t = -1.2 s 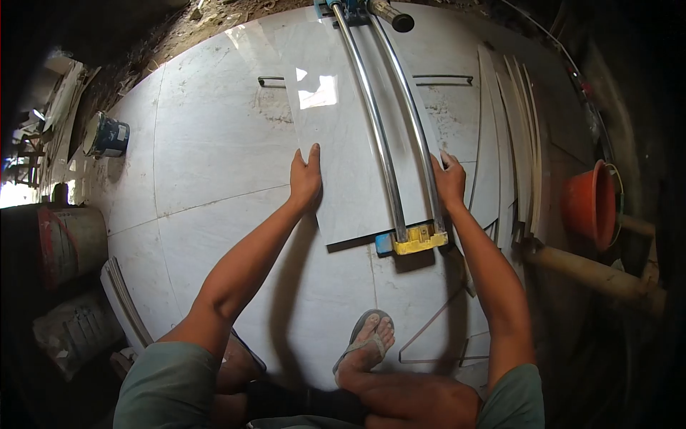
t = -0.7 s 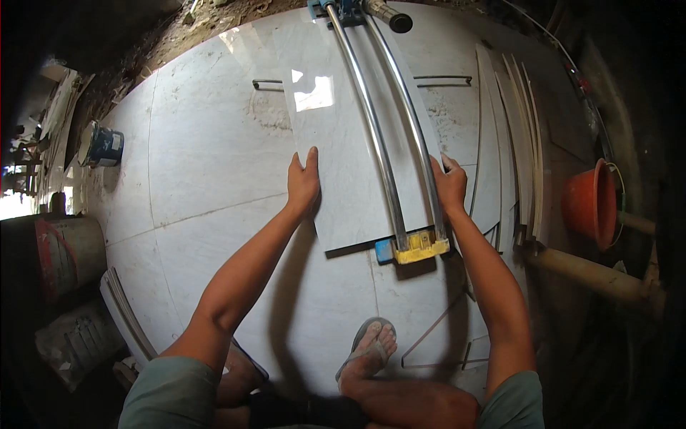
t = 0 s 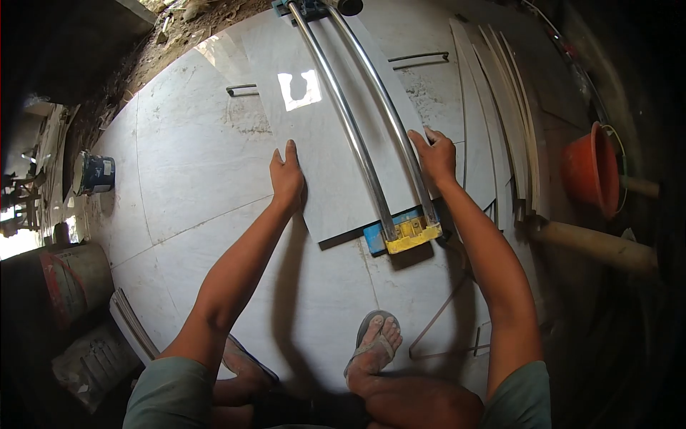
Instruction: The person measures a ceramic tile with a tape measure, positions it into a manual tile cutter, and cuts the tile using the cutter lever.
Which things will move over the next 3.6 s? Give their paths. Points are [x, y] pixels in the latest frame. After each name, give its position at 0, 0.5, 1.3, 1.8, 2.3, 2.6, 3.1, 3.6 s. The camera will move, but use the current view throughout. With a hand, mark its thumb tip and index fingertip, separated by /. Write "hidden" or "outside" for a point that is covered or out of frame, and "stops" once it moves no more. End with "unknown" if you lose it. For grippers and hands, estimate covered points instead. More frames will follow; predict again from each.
left hand: [292, 141]/[277, 151] [291, 135]/[291, 141] stops
right hand: [409, 132]/[426, 130] [370, 42]/[397, 30] outside [396, 70]/[417, 67] [395, 98]/[406, 105] [395, 98]/[407, 104] [378, 26]/[392, 29] outside

